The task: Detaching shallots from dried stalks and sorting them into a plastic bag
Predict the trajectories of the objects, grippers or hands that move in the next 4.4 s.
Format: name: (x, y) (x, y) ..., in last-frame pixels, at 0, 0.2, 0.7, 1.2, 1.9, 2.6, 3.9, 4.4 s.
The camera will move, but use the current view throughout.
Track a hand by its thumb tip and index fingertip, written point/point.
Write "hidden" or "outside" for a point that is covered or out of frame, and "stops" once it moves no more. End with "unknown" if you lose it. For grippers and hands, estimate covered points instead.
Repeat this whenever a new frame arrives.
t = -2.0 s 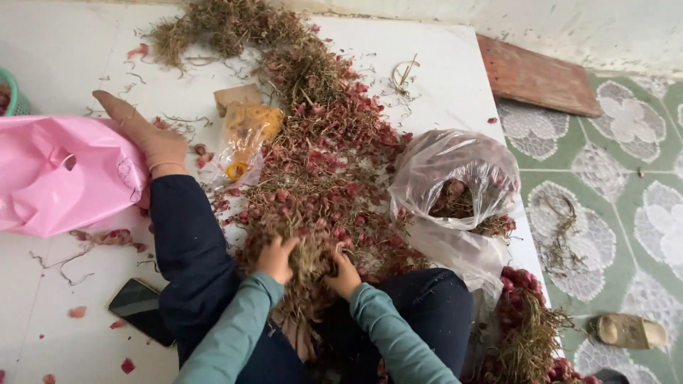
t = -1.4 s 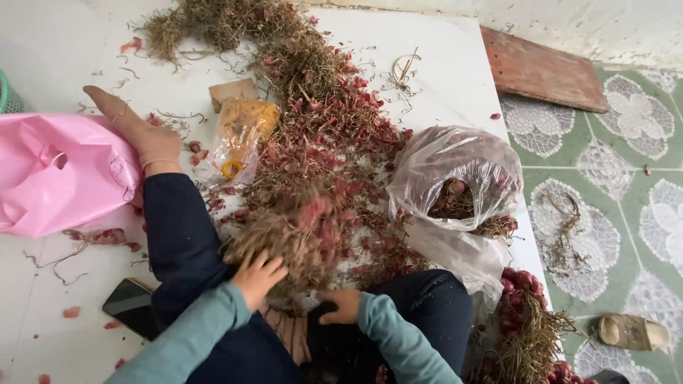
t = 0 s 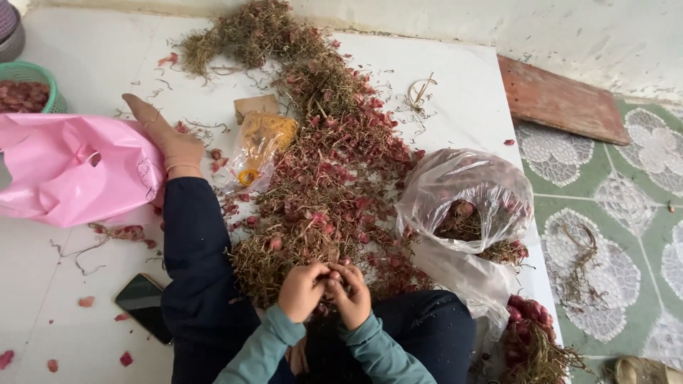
small bunch of red shallots: (341, 275) (363, 277) (481, 272) (397, 247) (380, 250) (348, 265) (379, 265) (501, 282)
left hand: (329, 281)/(330, 274) (325, 286)/(330, 277) (284, 298)/(302, 293) (262, 232)/(258, 225) (270, 266)/(270, 251) (336, 264)/(338, 265) (322, 296)/(318, 297) (273, 321)/(283, 311)
right hand: (329, 283)/(333, 261) (351, 274)/(352, 266) (484, 267)/(484, 258) (397, 248)/(387, 243) (377, 252)/(373, 250) (350, 271)/(350, 251) (383, 258)/(380, 257) (505, 269)/(486, 272)

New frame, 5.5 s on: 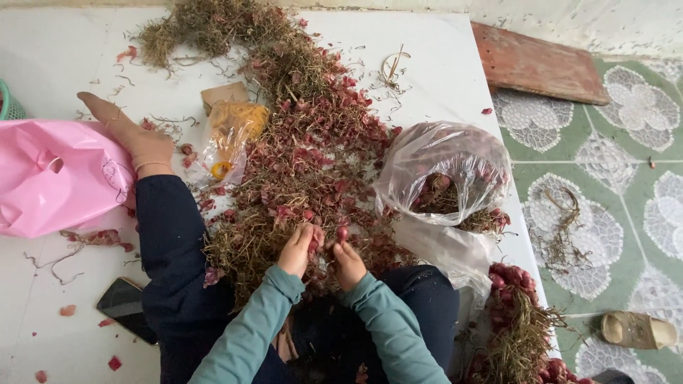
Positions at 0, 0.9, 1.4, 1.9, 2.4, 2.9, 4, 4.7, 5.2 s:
small bunch of red shallots: (343, 235) (345, 241) (493, 255) (365, 232) (351, 232) (343, 240) (372, 229) (417, 221) (368, 223)
left hand: (320, 225)/(317, 225) (306, 239)/(309, 229) (279, 275)/(274, 232) (294, 239)/(291, 230) (321, 228)/(321, 225) (343, 227)/(334, 229) (335, 257)/(336, 234) (302, 232)/(309, 227) (309, 225)/(316, 207)
right hand: (337, 243)/(331, 240) (338, 246)/(331, 249) (479, 244)/(462, 241) (358, 237)/(351, 243) (348, 239)/(346, 247) (330, 249)/(333, 257) (370, 233)/(358, 242) (416, 223)/(404, 229) (362, 229)/(352, 239)

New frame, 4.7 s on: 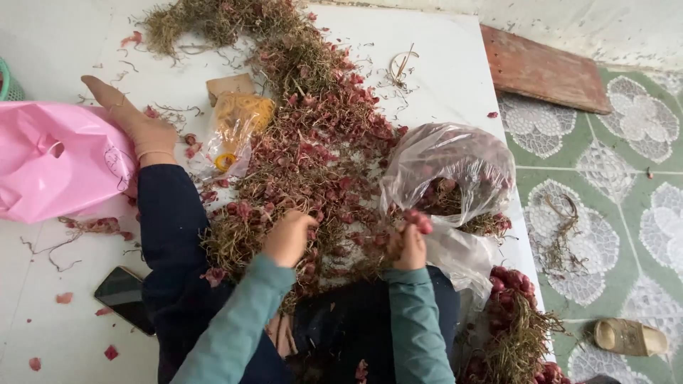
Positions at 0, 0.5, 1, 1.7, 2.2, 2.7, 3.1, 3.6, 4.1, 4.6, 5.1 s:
tangled clump of dried shallot stalks: (251, 237) (251, 237) (251, 237) (251, 237) (251, 237) (251, 237) (251, 237) (257, 239) (265, 248) (257, 236) (252, 227)
small bunch of red shallots: (417, 221) (368, 221) (358, 225) (419, 225) (430, 221) (415, 221) (407, 221) (403, 218) stops
left hand: (302, 228)/(309, 223) (309, 221)/(317, 203) (330, 221)/(334, 199) (287, 248)/(294, 238) (348, 250)/(346, 240) (283, 236)/(289, 221) (263, 256)/(267, 251) (284, 256)/(288, 235) (257, 208)/(270, 205) (231, 215)/(245, 225) (218, 218)/(210, 214)
right hand: (415, 223)/(403, 229) (361, 227)/(350, 236) (349, 232)/(340, 241) (429, 226)/(418, 227) (435, 223)/(422, 225) (418, 222)/(406, 226) (409, 222)/(398, 226) (402, 221)/(394, 224) (399, 221)/(392, 225) stops

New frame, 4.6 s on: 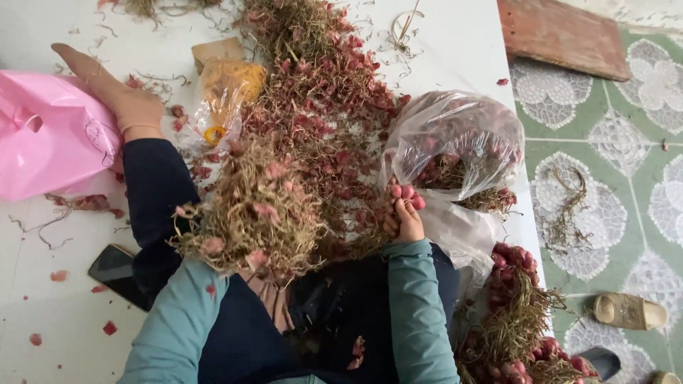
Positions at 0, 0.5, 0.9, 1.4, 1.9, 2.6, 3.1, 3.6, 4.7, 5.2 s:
tangled clump of dried shallot stalks: (254, 211) (249, 200) (250, 198) (250, 198) (250, 190) (255, 186) (289, 70) (339, 117) (332, 109) (332, 109)
small bunch of red shallots: (406, 196) (404, 198) (404, 195) (402, 197) (402, 195) (400, 196) (396, 195) (399, 195) (361, 195) (338, 206)
shallot sprig with dry stem: hidden hidden hidden hidden hidden hidden hidden hidden (281, 181) (305, 214)
left hand: (227, 189)/(242, 198) (214, 190)/(206, 186) (294, 256)/(302, 248) (291, 231)/(295, 240) (257, 205)/(267, 182) (230, 167)/(227, 155) (258, 48)/(260, 47) (316, 126)/(306, 114) (287, 175)/(283, 161) (300, 199)/(304, 205)
right hand: (402, 198)/(396, 201) (400, 199)/(394, 201) (400, 198)/(394, 200) (397, 199)/(392, 201) (397, 197)/(392, 199) (393, 198)/(388, 200) (391, 197)/(386, 198) (394, 197)/(388, 197) (354, 203)/(357, 210) (326, 217)/(327, 217)

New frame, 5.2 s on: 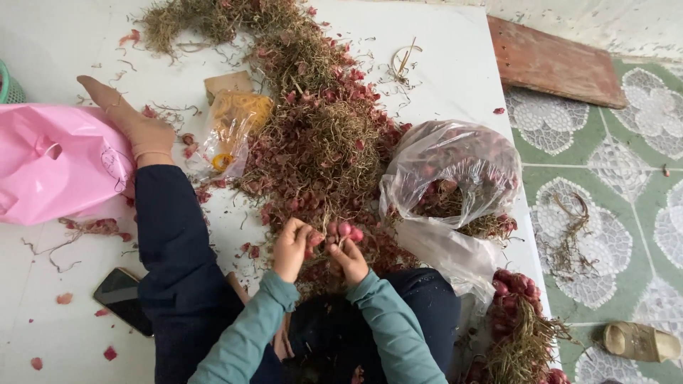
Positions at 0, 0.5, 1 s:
shallot sprig with dry stem: (312, 240) (320, 253) (314, 258)
left hand: (307, 226)/(311, 231) (320, 232)/(330, 234) (319, 237)/(314, 251)
right hand: (332, 243)/(334, 242) (328, 244)/(336, 247) (321, 251)/(335, 240)

